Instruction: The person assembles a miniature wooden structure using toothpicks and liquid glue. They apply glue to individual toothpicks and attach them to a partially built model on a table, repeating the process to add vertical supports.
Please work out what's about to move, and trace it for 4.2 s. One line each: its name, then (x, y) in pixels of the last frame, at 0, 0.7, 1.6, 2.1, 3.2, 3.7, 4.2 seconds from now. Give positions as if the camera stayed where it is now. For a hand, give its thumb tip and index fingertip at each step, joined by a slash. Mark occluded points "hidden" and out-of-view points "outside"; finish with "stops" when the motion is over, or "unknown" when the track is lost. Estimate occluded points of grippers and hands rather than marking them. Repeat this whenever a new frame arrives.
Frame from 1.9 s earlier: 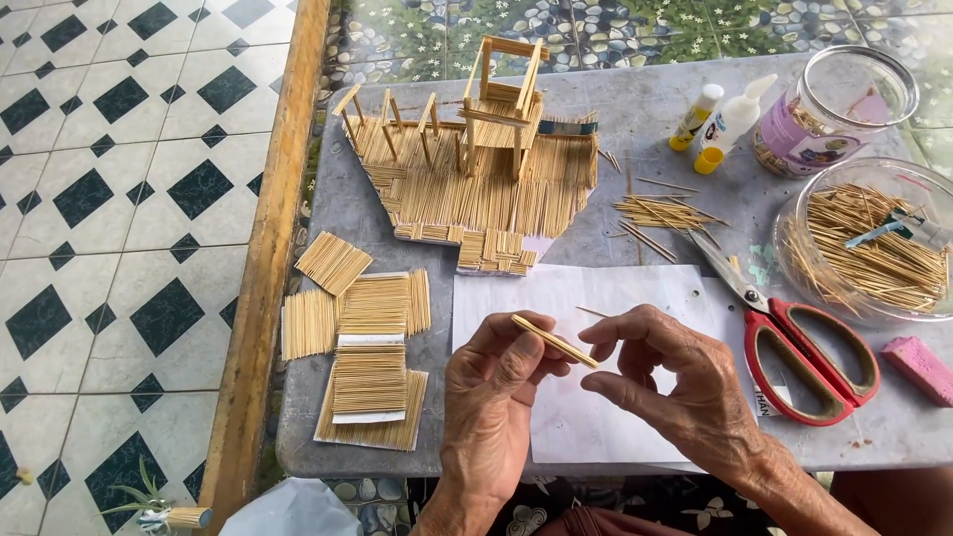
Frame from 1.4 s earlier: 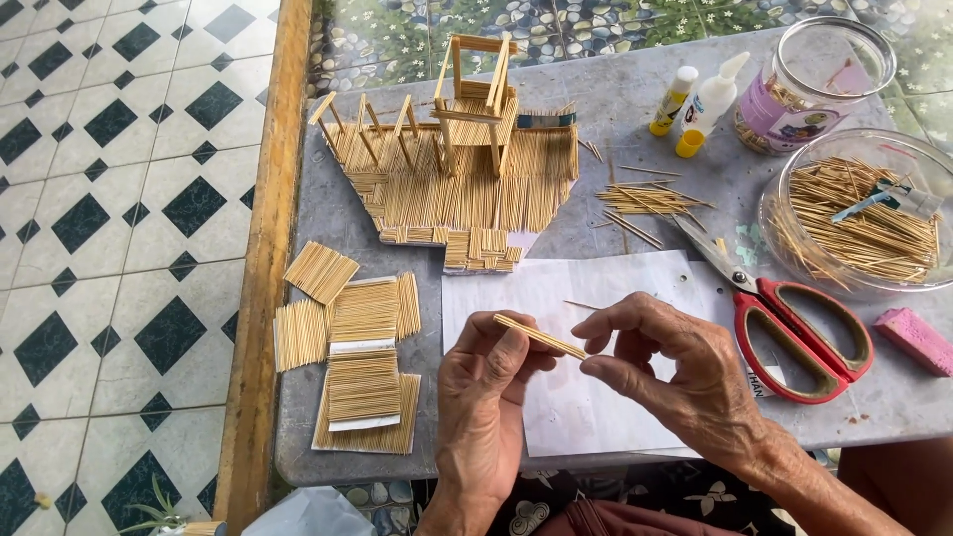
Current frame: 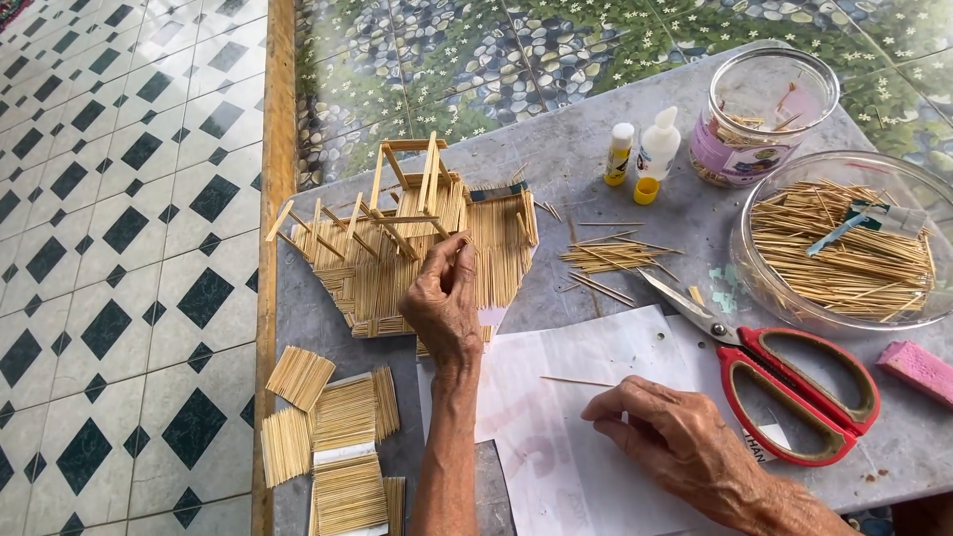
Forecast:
right hand: (602, 425)/(590, 422) (587, 411)/(582, 403) (521, 229)/(519, 226) (537, 213)/(540, 214) (529, 218)/(532, 219) (447, 236)/(460, 221) (451, 231)/(466, 227)

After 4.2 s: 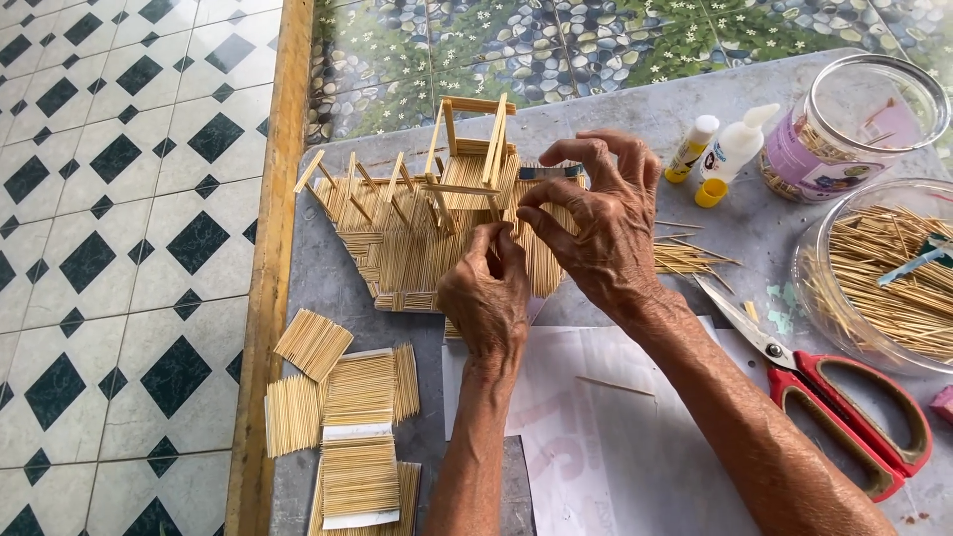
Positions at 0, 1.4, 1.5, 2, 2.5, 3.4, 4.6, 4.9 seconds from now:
left hand: (505, 232)/(509, 230) (529, 230)/(525, 228) (532, 235)/(527, 229) (534, 240)/(534, 226) (531, 243)/(534, 223) (530, 253)/(531, 221) (512, 257)/(527, 220) (519, 261)/(535, 220)
right hand: (516, 209)/(533, 206) (516, 209)/(530, 205) (516, 208)/(530, 205) (513, 212)/(527, 207) (514, 209)/(528, 206) (603, 181)/(605, 175) (842, 107)/(850, 98) (784, 143)/(798, 131)

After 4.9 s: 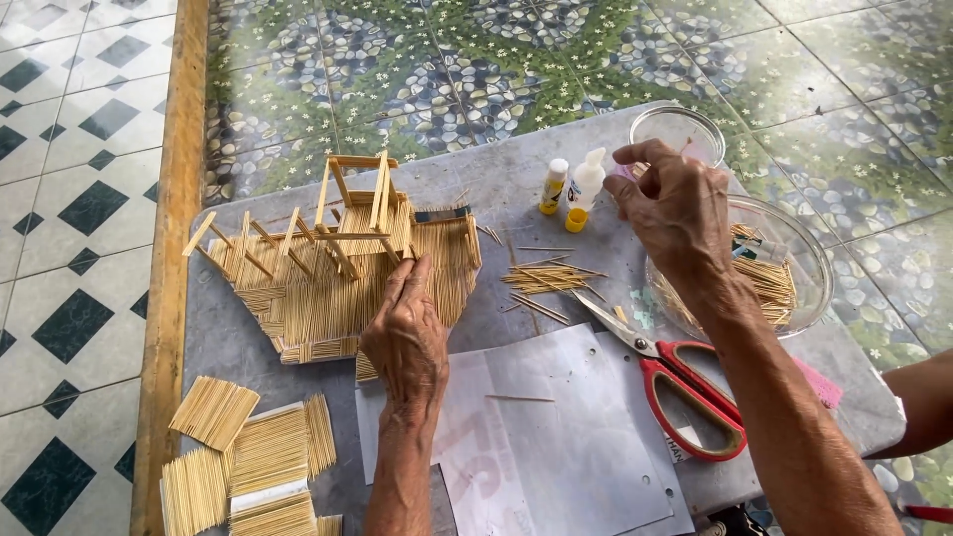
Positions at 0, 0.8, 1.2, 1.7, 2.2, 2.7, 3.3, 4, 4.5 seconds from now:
white liquid glue bottle: (585, 183) (585, 183) (585, 183) (588, 178) (550, 300) (501, 360) (489, 301) (514, 336) (494, 364)
small white conical glue cap: (596, 156) (591, 260) stops
right hand: (606, 179)/(615, 169) (597, 257)/(602, 253) (620, 198)/(633, 179) (580, 190)/(605, 164) (555, 324)/(563, 275) (493, 383)/(504, 349) (481, 329)/(496, 301) (509, 369)/(510, 319) (497, 386)/(487, 336)

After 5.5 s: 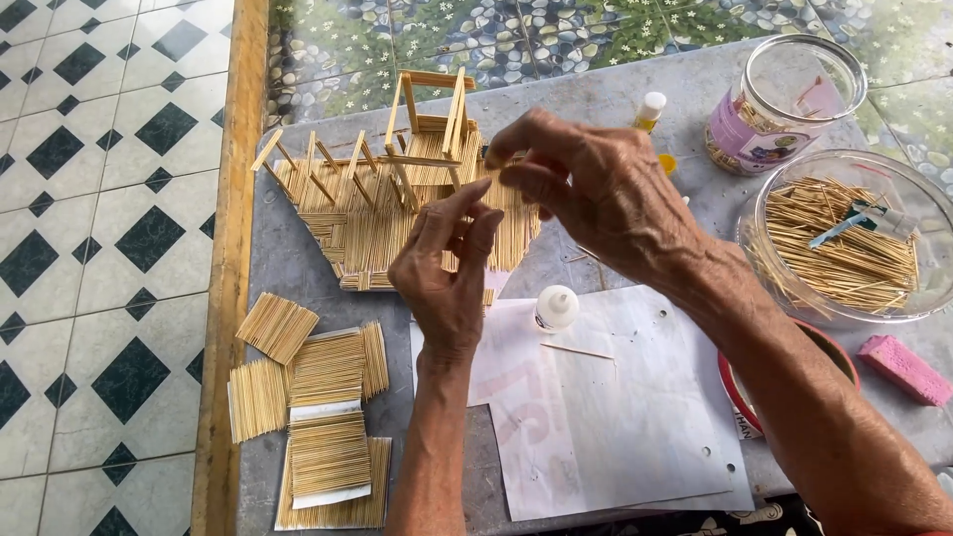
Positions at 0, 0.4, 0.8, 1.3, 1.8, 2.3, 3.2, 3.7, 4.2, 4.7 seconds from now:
glued toothpick strip: (493, 176) (479, 205) (451, 205) (451, 205) (452, 206) (455, 212) (469, 218) (474, 220) stops
white liquid glue bottle: (555, 310) (555, 310) (555, 310) (555, 310) (555, 310) (555, 310) (589, 250) (583, 228) (572, 219) (568, 218)
left hand: (494, 216)/(482, 186) (456, 202)/(460, 191) (410, 202)/(413, 192) (409, 201)/(413, 192) (409, 202)/(412, 190) (410, 207)/(416, 196) (428, 210)/(432, 203) (436, 210)/(441, 206) stops
right hand: (505, 167)/(499, 160) (494, 205)/(500, 207) (514, 239)/(506, 239) (508, 247)/(490, 248) (503, 252)/(477, 252) (584, 286)/(554, 252) (583, 290)/(582, 224) (582, 261)/(581, 200) (576, 246)/(571, 186) (573, 244)/(563, 186)

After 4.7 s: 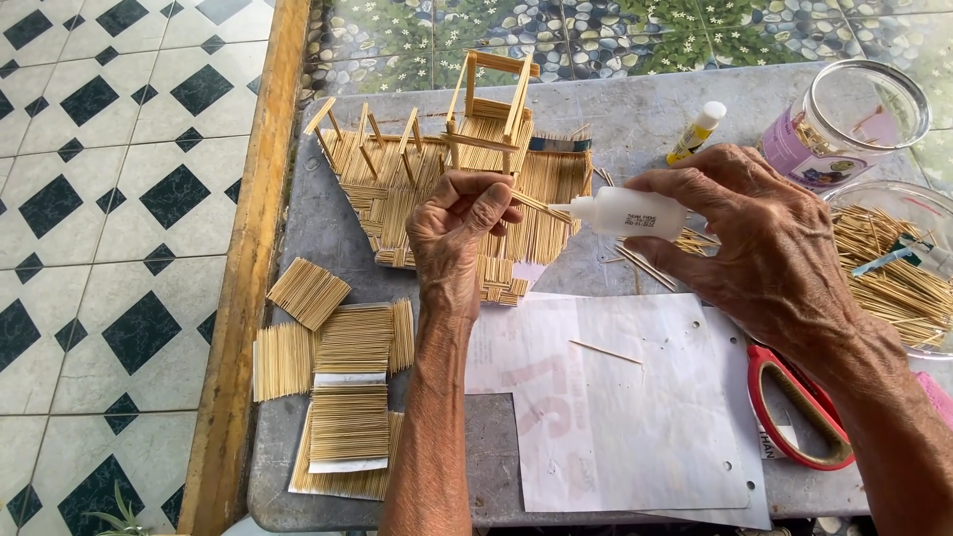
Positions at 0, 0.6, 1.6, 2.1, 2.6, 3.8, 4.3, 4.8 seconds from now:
glued toothpick strip: (538, 205) (534, 205) (533, 205) hidden hidden hidden hidden (524, 181)
white liquid glue bottle: (633, 214) (630, 208) (628, 213) (614, 327) (615, 353) (638, 364) stops
left hand: (505, 190)/(503, 186) (502, 187)/(500, 189) (503, 188)/(500, 186) (526, 193)/(520, 183) (538, 189)/(534, 177) (549, 192)/(539, 178) (538, 191)/(531, 163) (487, 192)/(511, 203)
right hand: (632, 241)/(632, 182) (628, 239)/(625, 175) (629, 241)/(621, 180) (616, 359)/(624, 314) (612, 380)/(617, 333) (531, 203)/(549, 184) (525, 197)/(540, 175) (534, 180)/(539, 171)

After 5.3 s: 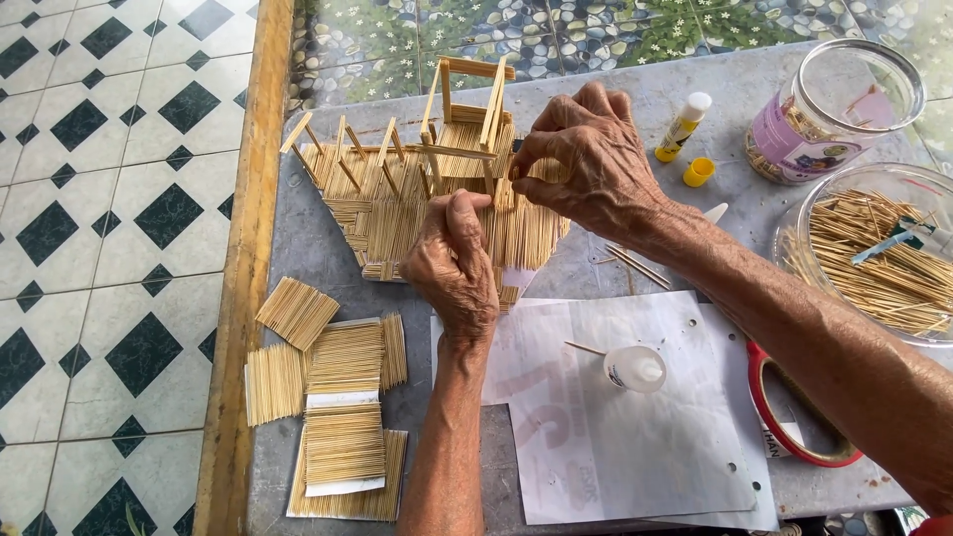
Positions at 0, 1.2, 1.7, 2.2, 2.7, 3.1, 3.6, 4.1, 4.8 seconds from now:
left hand: (458, 200)/(486, 209) (471, 199)/(490, 199) (507, 198)/(508, 166) (491, 207)/(507, 169) (489, 220)/(510, 169) (487, 216)/(513, 170) (487, 214)/(512, 168) (492, 208)/(516, 155) (495, 205)/(512, 158)
right hand: (511, 186)/(517, 176) (513, 188)/(517, 179) (506, 190)/(517, 179) (502, 186)/(517, 178) (567, 162)/(563, 146) (604, 195)/(604, 162) (699, 316)/(665, 262) (645, 383)/(656, 307) (673, 424)/(658, 362)

